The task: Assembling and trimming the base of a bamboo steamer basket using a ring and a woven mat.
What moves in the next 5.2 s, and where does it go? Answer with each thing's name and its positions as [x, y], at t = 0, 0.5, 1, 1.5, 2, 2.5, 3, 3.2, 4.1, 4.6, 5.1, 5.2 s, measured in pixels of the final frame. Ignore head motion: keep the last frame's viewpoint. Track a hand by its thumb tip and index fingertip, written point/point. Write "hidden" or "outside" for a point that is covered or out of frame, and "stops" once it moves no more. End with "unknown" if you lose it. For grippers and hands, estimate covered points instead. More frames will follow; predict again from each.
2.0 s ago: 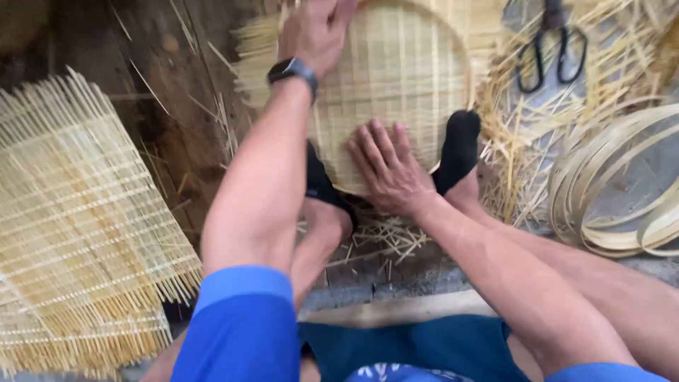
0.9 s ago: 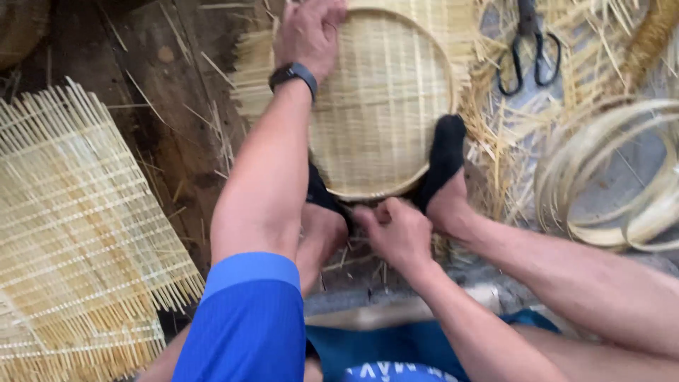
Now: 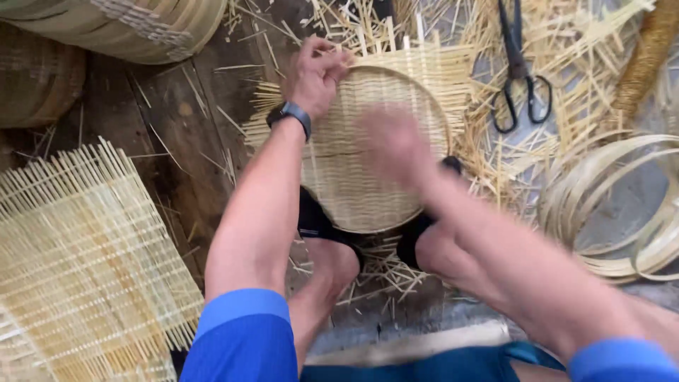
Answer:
round woven bamboo base with rim: [371, 146] [366, 160] [370, 152] [345, 218] [345, 218] [376, 133] [363, 177] [364, 177] [358, 180] [351, 174] [350, 176] [351, 182]
dark round wooden mold: hidden hidden hidden hidden hidden [370, 146] [362, 180] [361, 181] [355, 183] [348, 178] [349, 178] [350, 185]
black scissors: [517, 70] [517, 70] [517, 70] [517, 70] [517, 70] [517, 70] [517, 70] [517, 70] [498, 98] [488, 182] [438, 142] [427, 143]
left hand: [346, 73]/[348, 67] [344, 84]/[335, 96] [318, 91]/[311, 109] [237, 139]/[253, 140] [250, 161]/[253, 165] [226, 161]/[251, 155] [312, 172]/[281, 162] [368, 188]/[310, 179] [377, 186]/[341, 148] [384, 191]/[357, 147] stops
right hand: [370, 155]/[363, 134] [380, 93]/[375, 91] [402, 90]/[394, 91] [470, 101]/[468, 108] [487, 199]/[487, 180] [486, 137]/[465, 136] [465, 162]/[470, 148] [375, 180]/[365, 135] [482, 136]/[510, 113] [470, 196]/[489, 198] [459, 157]/[472, 155] [447, 157]/[466, 144]

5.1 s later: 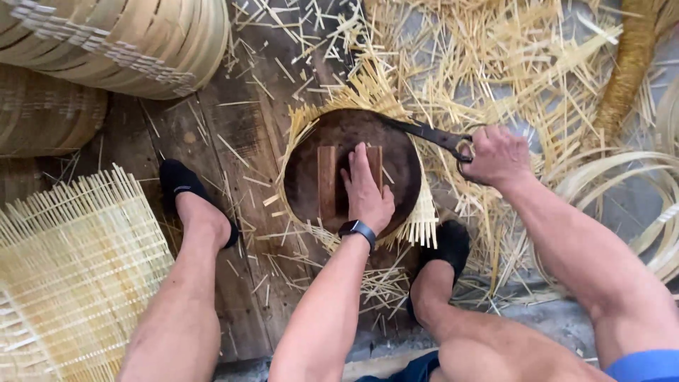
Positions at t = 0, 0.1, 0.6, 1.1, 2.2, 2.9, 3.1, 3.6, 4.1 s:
round woven bamboo base with rim: [354, 174] [356, 179] [356, 178] [355, 186] [357, 192] [357, 193] [358, 192] [359, 187] [353, 191]
dark round wooden mold: [353, 176] [355, 182] [356, 181] [355, 186] [357, 192] [357, 193] [359, 192] [359, 187] [353, 191]
black scissors: [440, 138] [428, 139] [424, 131] [425, 133] [427, 130] [438, 133] [406, 130] [416, 120] [403, 128]
left hand: [387, 191]/[360, 147] [387, 191]/[361, 147] [378, 205]/[372, 156] [366, 211]/[382, 168] [379, 236]/[375, 212] [397, 198]/[344, 162] [396, 202]/[345, 163] [386, 221]/[365, 164] [368, 224]/[374, 175]
right hand: [466, 153]/[479, 151] [453, 153]/[471, 139] [443, 142]/[458, 128] [450, 144]/[468, 131] [452, 139]/[464, 125] [476, 128]/[477, 129] [447, 131]/[455, 138] [443, 132]/[458, 125] [443, 130]/[450, 123]

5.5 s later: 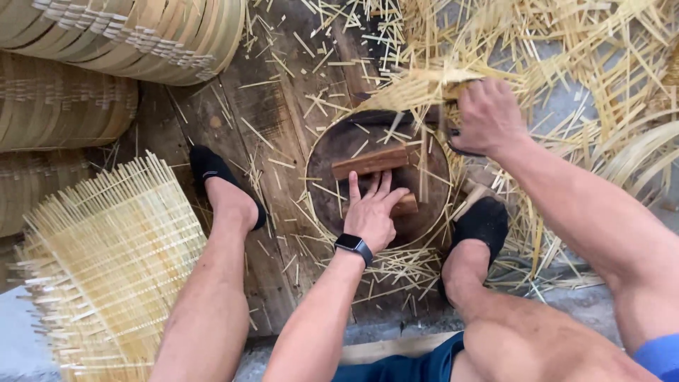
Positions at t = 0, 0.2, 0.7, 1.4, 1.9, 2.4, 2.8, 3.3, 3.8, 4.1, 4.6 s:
round woven bamboo base with rim: [379, 180] [376, 181] [378, 187] [381, 190] [385, 195] [385, 197] [397, 192] [397, 192] [397, 192] [391, 197] [391, 200]
dark round wooden mold: [379, 180] [376, 183] [378, 187] [381, 190] [385, 195] [385, 197] [396, 191] [396, 191] [396, 191] [391, 198] [391, 201]
black scissors: [443, 115] [461, 117] [475, 107] [437, 108] [581, 134] [657, 10] [526, 116] [511, 139] [546, 146] [555, 125] [555, 125]
left hand: [387, 222]/[407, 192] [378, 225]/[399, 202] [374, 228]/[397, 214] [364, 235]/[379, 231] [366, 236]/[383, 232] [366, 241]/[383, 234] [457, 177]/[446, 163] [454, 151]/[459, 148] [440, 28]/[407, 19] [387, 122]/[374, 127] [397, 133]/[388, 134]
right hand: [462, 122]/[484, 112] [488, 116]/[508, 115] [489, 116]/[502, 109] [479, 107]/[497, 100] [562, 147]/[581, 152] [634, 45]/outside [528, 158]/[559, 138] [508, 183]/[549, 152] [518, 177]/[550, 182] [469, 180]/[474, 173] [445, 187]/[452, 187]

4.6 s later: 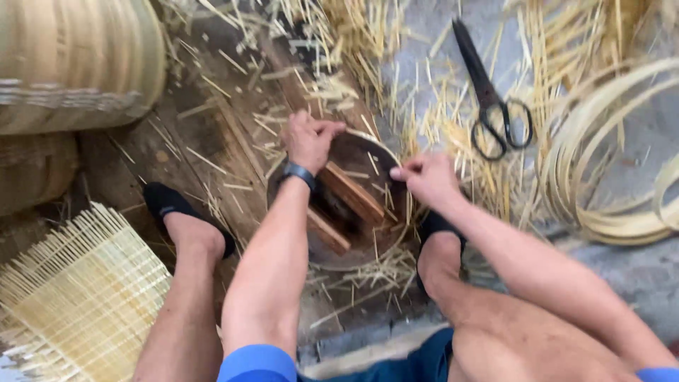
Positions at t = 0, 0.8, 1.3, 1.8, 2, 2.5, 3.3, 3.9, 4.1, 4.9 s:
round woven bamboo base with rim: [339, 198] [340, 200] [341, 185] [336, 172] [330, 148] [338, 140] [272, 196] [273, 232] [207, 200] [312, 171]
dark round wooden mold: [339, 199] [338, 201] [339, 186] [333, 176] [326, 152] [333, 145] [303, 230] [409, 225] [392, 204] hidden
left hand: [339, 126]/[331, 128] [278, 183]/[270, 182] [285, 215]/[285, 218] [322, 230]/[319, 233] [338, 219]/[336, 220] [339, 212]/[339, 217] [255, 254]/[245, 214] [238, 210]/[233, 173] [105, 193]/[152, 184] [395, 198]/[384, 173]
right hand: [394, 173]/[402, 171] [425, 227]/[431, 221] [454, 139]/[452, 125] [409, 167]/[414, 159] [407, 158]/[412, 151] [421, 153]/[422, 152] [310, 209]/[323, 172] [438, 196]/[423, 179] [421, 209]/[413, 187] [408, 214]/[405, 207]

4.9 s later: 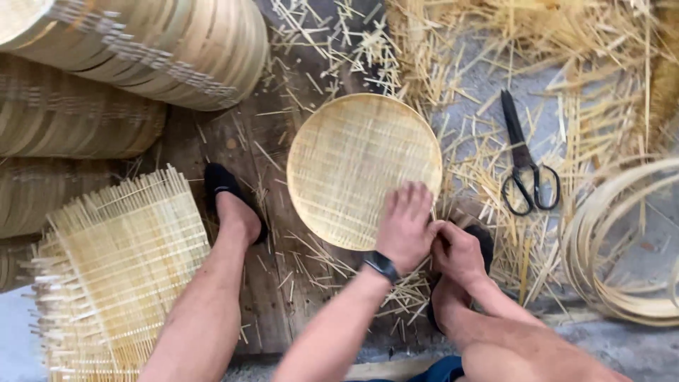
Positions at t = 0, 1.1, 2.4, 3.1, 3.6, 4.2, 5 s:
round woven bamboo base with rim: [364, 170] outside hidden hidden hidden hidden hidden
square woven bamboo mat: [129, 260] [129, 260] [125, 205] [362, 157] [369, 162] [363, 160] [333, 179]
thin bamboo ring: hidden hidden hidden hidden hidden outside [381, 161]
left hand: [427, 213]/[421, 188] outside [146, 280]/[147, 264] [302, 181]/[276, 172] [309, 186]/[306, 181] [303, 178]/[255, 163] [238, 154]/[265, 177]
right hand: [434, 235]/[431, 228] [435, 229]/[433, 222] [445, 218]/[441, 211] [436, 162]/[437, 156] [477, 162]/[484, 152] outside [504, 55]/[477, 64]

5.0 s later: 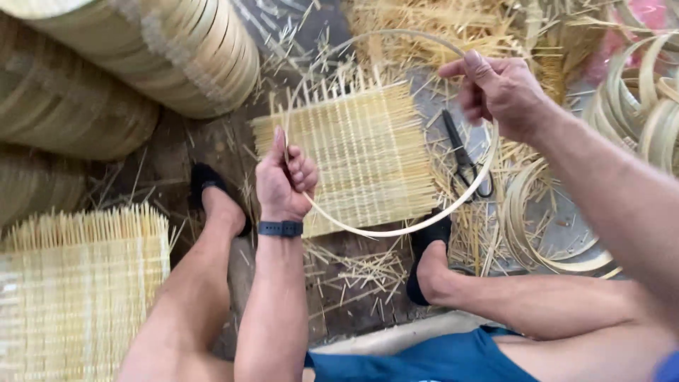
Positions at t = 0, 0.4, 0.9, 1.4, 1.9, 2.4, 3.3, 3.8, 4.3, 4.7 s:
thin bamboo ring: [390, 133] [405, 188] [402, 198] [385, 182] [378, 183] [379, 183] [343, 171] [343, 174] [346, 169] [349, 175]
left hand: [270, 131]/[291, 152] [313, 140]/[329, 152] [334, 149]/[336, 175] [298, 141]/[310, 160] [291, 142]/[309, 160] [292, 166]/[303, 179] [286, 194]/[280, 183] [285, 189]/[279, 185] [288, 193]/[285, 191] [292, 195]/[288, 194]
right hand: [470, 59]/[449, 72] [445, 89]/[434, 109] [405, 128]/[431, 149] [463, 114]/[449, 138] [450, 127]/[452, 153] [443, 120]/[447, 144] [401, 159]/[401, 149] [399, 157]/[401, 154] [405, 161]/[408, 157] [405, 165]/[408, 160]

